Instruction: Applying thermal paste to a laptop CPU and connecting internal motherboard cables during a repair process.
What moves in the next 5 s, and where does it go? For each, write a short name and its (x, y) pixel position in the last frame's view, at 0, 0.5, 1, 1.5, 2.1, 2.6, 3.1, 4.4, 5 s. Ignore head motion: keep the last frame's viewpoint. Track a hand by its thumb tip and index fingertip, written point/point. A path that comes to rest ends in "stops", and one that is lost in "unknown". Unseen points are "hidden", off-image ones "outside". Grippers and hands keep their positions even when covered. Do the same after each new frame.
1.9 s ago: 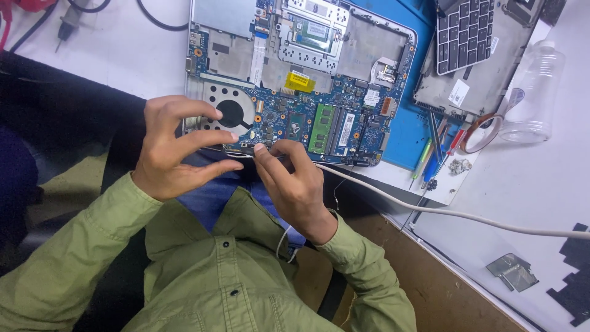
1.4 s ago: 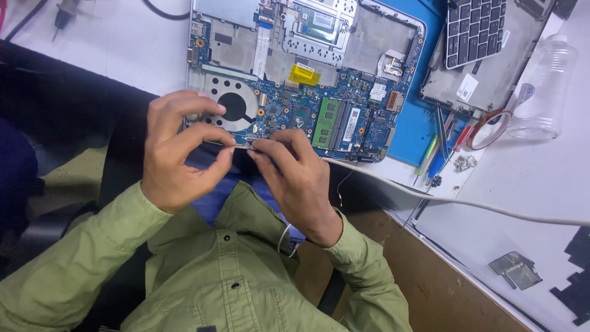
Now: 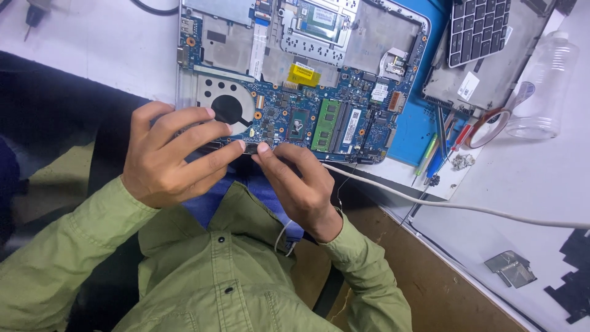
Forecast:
left hand: (233, 148)/(239, 145) (237, 134)/(240, 142) (242, 141)/(245, 139) (230, 142)/(242, 138) (244, 143)/(219, 123) (247, 136)/(219, 122) (245, 143)/(215, 132) (255, 157)/(248, 149) (239, 159)/(255, 164)
right hand: (259, 157)/(263, 146) (271, 154)/(263, 143) (262, 153)/(264, 146) (268, 148)/(267, 142) (260, 152)/(262, 142) (266, 157)/(268, 147) (268, 145)/(268, 144) (256, 162)/(239, 177) (254, 182)/(249, 182)

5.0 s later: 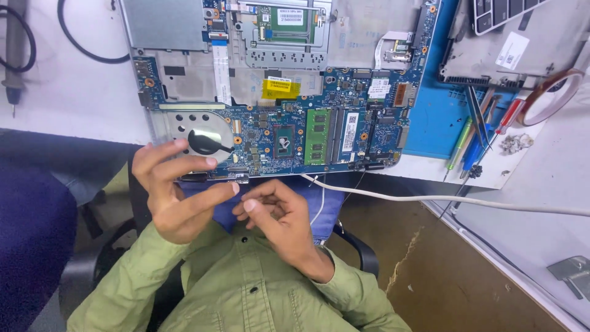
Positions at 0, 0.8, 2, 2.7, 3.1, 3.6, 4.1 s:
black display cable with flat connector: (236, 185) (230, 184) (230, 188) (237, 175) (240, 174) stops
left hand: (218, 188)/(239, 189) (223, 191)/(205, 180) (212, 176)/(217, 179) (225, 176)/(224, 174) (227, 175)/(224, 168) (231, 169)/(228, 171) (231, 172)/(228, 173)
right hand: (246, 203)/(244, 201) (243, 188)/(245, 181) (238, 199)/(245, 188) (243, 183)/(253, 179) (247, 184)/(263, 179) (245, 181)/(253, 169) (249, 187)/(255, 175)

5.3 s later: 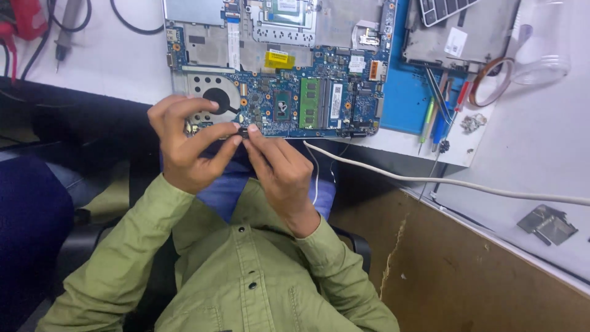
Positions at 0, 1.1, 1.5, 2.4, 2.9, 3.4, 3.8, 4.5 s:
left hand: (241, 132)/(236, 127) (232, 119)/(174, 96) (226, 114)/(159, 83) (226, 125)/(159, 87) (211, 135)/(160, 88) (210, 137)/(163, 87) (192, 137)/(163, 94) (208, 135)/(206, 134)
right hand: (246, 138)/(246, 131) (234, 142)/(235, 136) (244, 138)/(237, 129) (249, 128)/(237, 157) (256, 135)/(245, 156) (250, 134)/(230, 161) (248, 130)/(239, 151) (252, 142)/(236, 160)

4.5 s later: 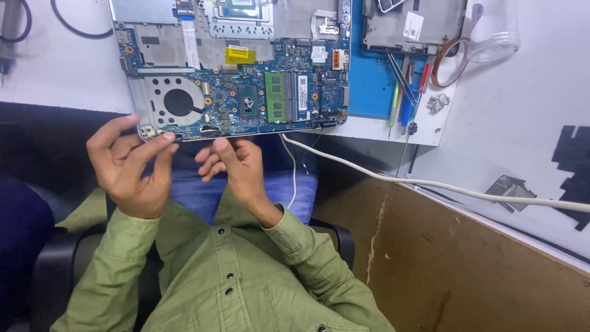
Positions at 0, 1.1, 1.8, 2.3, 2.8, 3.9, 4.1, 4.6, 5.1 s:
thin antenna wires: (306, 150) (306, 150) (332, 155) (312, 160) (324, 135) (308, 124) (306, 120) (304, 127) (314, 130)
left hand: (169, 135)/(167, 135) (177, 128)/(164, 139) (321, 142)/(320, 133) (321, 133)/(321, 133) (331, 134)/(328, 134) (314, 115)/(314, 123) (313, 116)/(311, 124) (302, 113)/(303, 126) (311, 121)/(305, 124)
right hand: (216, 139)/(203, 160) (326, 128)/(333, 125) (327, 129)/(338, 117) (332, 127)/(329, 123) (333, 128)/(329, 122) (329, 129)/(331, 120) (332, 129)/(329, 124) (328, 127)/(331, 123) (322, 124)/(332, 125)

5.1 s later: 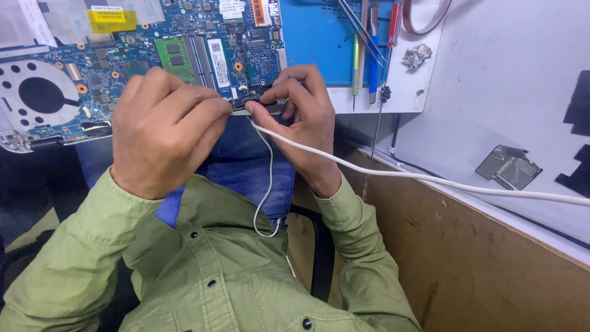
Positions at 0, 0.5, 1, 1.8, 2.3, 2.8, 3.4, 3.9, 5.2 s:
thin antenna wires: (236, 113) (235, 109) (220, 109) (221, 130) (220, 128) (231, 134) (221, 131) (202, 138) (215, 140)
left hand: (232, 101)/(224, 106) (240, 95)/(242, 78) (232, 94)/(240, 17) (227, 104)/(214, 104) (235, 85)/(225, 86) (238, 84)/(228, 85) (228, 97)/(216, 99) (225, 97)/(233, 105) (238, 98)/(226, 94)
right hand: (250, 103)/(264, 102) (249, 111)/(249, 100) (247, 107)/(243, 103) (248, 107)/(241, 102) (245, 111)/(258, 94) (251, 111)/(239, 104) (244, 111)/(240, 104) (247, 111)/(247, 101) (252, 115)/(242, 110)

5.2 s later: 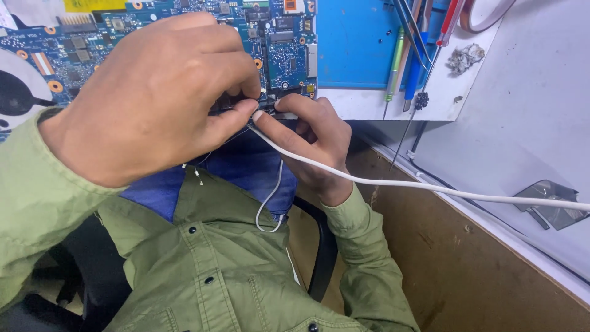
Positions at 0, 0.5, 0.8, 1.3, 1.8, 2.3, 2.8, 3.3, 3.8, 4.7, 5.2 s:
thin antenna wires: (221, 145) (253, 110) (255, 107) (248, 112) (262, 105) (263, 109) (255, 105) (242, 118) (254, 104) (209, 140) (234, 111)
left hand: (253, 100)/(239, 95) (249, 94)/(236, 105) (256, 88)/(242, 104) (254, 95)/(248, 102) (251, 96)/(239, 110) (250, 96)/(233, 106) (254, 98)/(242, 105) (249, 90)/(247, 102) (253, 101)/(239, 105) (231, 131)/(256, 110) (247, 114)/(242, 103)
right hand: (269, 121)/(257, 115) (264, 119)/(257, 111) (267, 121)/(258, 110) (275, 120)/(255, 110) (271, 120)/(253, 111) (264, 121)/(254, 111) (256, 120)/(255, 110) (257, 118)/(256, 111) (254, 118)/(253, 110) (275, 111)/(286, 105) (269, 107)/(284, 106)

